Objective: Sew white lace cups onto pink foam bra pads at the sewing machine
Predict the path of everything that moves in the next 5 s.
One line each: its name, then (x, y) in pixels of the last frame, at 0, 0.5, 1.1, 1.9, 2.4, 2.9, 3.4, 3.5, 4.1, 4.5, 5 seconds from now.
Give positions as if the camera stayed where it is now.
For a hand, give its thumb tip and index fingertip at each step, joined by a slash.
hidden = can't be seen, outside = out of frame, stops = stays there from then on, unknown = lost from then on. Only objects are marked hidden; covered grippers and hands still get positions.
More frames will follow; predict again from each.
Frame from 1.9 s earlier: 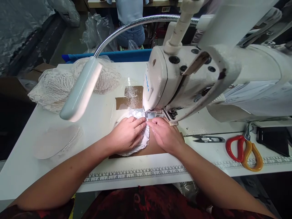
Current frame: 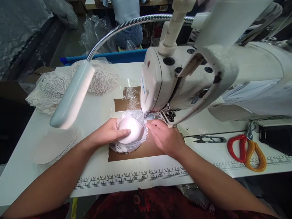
pink foam bra pad with white lace: (130, 130) (129, 127) (129, 126) (129, 123) (129, 121) (130, 117) stops
left hand: (134, 132)/(134, 130) (133, 128)/(132, 127) (133, 127)/(131, 128) (131, 127)/(131, 122) (122, 136)/(112, 139) (133, 131)/(134, 129) (138, 130)/(142, 124) (139, 131)/(145, 125) (143, 132)/(146, 124) (140, 130)/(145, 124) (138, 133)/(142, 131)
right hand: (155, 130)/(146, 126) (154, 129)/(146, 124) (156, 130)/(145, 123) (155, 131)/(144, 126) (156, 128)/(147, 120) (154, 131)/(145, 126) (152, 132)/(143, 126) (153, 133)/(144, 128) (154, 131)/(145, 126) (155, 129)/(146, 122) (155, 135)/(144, 132)

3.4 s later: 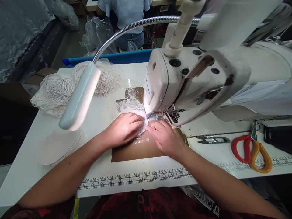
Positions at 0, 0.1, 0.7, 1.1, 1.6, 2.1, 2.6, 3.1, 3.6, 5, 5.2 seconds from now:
pink foam bra pad with white lace: (132, 117) (133, 117) (132, 117) (132, 116) (132, 117) (132, 117) (132, 115) (131, 113) (131, 114) (121, 106) (122, 108)
left hand: (141, 131)/(145, 125) (142, 132)/(147, 125) (146, 132)/(149, 124) (143, 130)/(148, 124) (141, 134)/(145, 132) (140, 134)/(147, 131) (143, 130)/(147, 125) (143, 128)/(146, 121) (143, 135)/(147, 131) (132, 118)/(135, 110) (115, 121)/(120, 107)
right hand: (155, 133)/(145, 127) (156, 134)/(146, 128) (157, 131)/(148, 127) (158, 130)/(149, 123) (158, 135)/(147, 132) (158, 134)/(147, 131) (157, 135)/(148, 131) (158, 130)/(148, 124) (158, 127)/(149, 119) (154, 129)/(148, 124) (154, 130)/(148, 124)

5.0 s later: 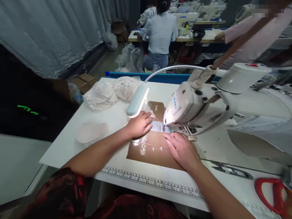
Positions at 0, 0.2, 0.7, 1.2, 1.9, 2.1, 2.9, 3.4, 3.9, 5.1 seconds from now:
pink foam bra pad with white lace: (91, 132) (91, 132) (105, 151) (154, 151) (152, 150) (152, 147) (150, 144) (150, 143) (149, 139) (149, 134)
left hand: (152, 126)/(155, 120) (141, 123)/(146, 114) (100, 144)/(95, 145) (157, 136)/(159, 135) (162, 141)/(166, 134) (162, 140)/(166, 134) (164, 151)/(166, 140) (161, 148)/(165, 139) (160, 142)/(164, 136) (160, 136)/(166, 133)
right hand: (170, 140)/(164, 135) (170, 141)/(164, 135) (170, 143)/(164, 137) (168, 151)/(165, 152) (169, 141)/(165, 136) (170, 140)/(166, 135) (177, 139)/(168, 133) (174, 142)/(164, 138) (174, 138)/(166, 133) (172, 140)/(164, 135)

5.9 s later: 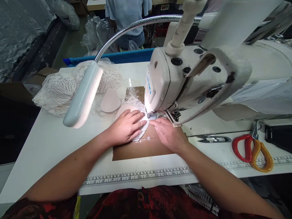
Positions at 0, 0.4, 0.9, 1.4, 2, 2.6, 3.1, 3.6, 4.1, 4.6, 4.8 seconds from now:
left hand: (141, 130)/(147, 122) (144, 135)/(146, 128) (144, 128)/(142, 129) (143, 134)/(147, 130) (143, 130)/(148, 123) (145, 130)/(148, 119) (144, 131)/(148, 120) (143, 128)/(139, 131) (143, 135)/(146, 133) (143, 135)/(146, 133) (144, 133)/(148, 126)
right hand: (156, 127)/(147, 122) (157, 128)/(147, 123) (158, 130)/(149, 128) (159, 129)/(150, 128) (157, 129)/(149, 124) (160, 131)/(151, 126) (158, 137)/(148, 134) (158, 137)/(148, 135) (159, 139)/(149, 138) (158, 136)/(149, 135) (157, 136)/(150, 136)

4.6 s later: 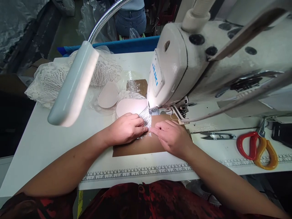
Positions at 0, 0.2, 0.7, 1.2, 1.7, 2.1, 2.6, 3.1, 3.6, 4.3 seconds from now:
pink foam bra pad with white lace: (132, 113) (132, 113) (132, 113) (132, 113) (131, 108) (130, 104) (135, 126) (134, 125) (133, 118) (129, 108)
left hand: (144, 132)/(148, 129) (146, 129)/(150, 123) (146, 127)/(150, 119) (147, 127)/(150, 119) (144, 123)/(150, 118) (145, 120)/(149, 112) (146, 136)/(146, 125) (149, 134)/(151, 125) (146, 127)/(151, 122) (138, 116)/(146, 110)
right hand: (161, 133)/(151, 131) (159, 133)/(151, 132) (161, 132)/(153, 132) (160, 131)/(152, 131) (161, 125)/(150, 118) (162, 125)/(150, 118) (163, 126)/(155, 120) (162, 136)/(154, 134) (161, 132)/(153, 129) (157, 123)/(149, 118)

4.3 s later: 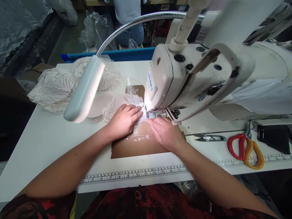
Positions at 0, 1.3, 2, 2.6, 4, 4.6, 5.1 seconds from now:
pink foam bra pad with white lace: (127, 111) (133, 145) (131, 155) (131, 159) (132, 160) (135, 161) (139, 159)
black thread snips: (210, 138) (202, 131) (153, 136) (149, 138) (158, 135) (148, 139) (148, 136)
left hand: (136, 119)/(143, 113) (133, 138)/(134, 118) (141, 138)/(143, 135) (143, 143)/(139, 145) (140, 143)/(141, 142) (134, 153)/(141, 142) (128, 140)/(135, 129)
right hand: (154, 126)/(146, 120) (206, 138)/(196, 127) (149, 138)/(142, 131) (145, 141)/(142, 138) (153, 136)/(150, 133) (143, 145)/(140, 138) (140, 141)/(142, 138)

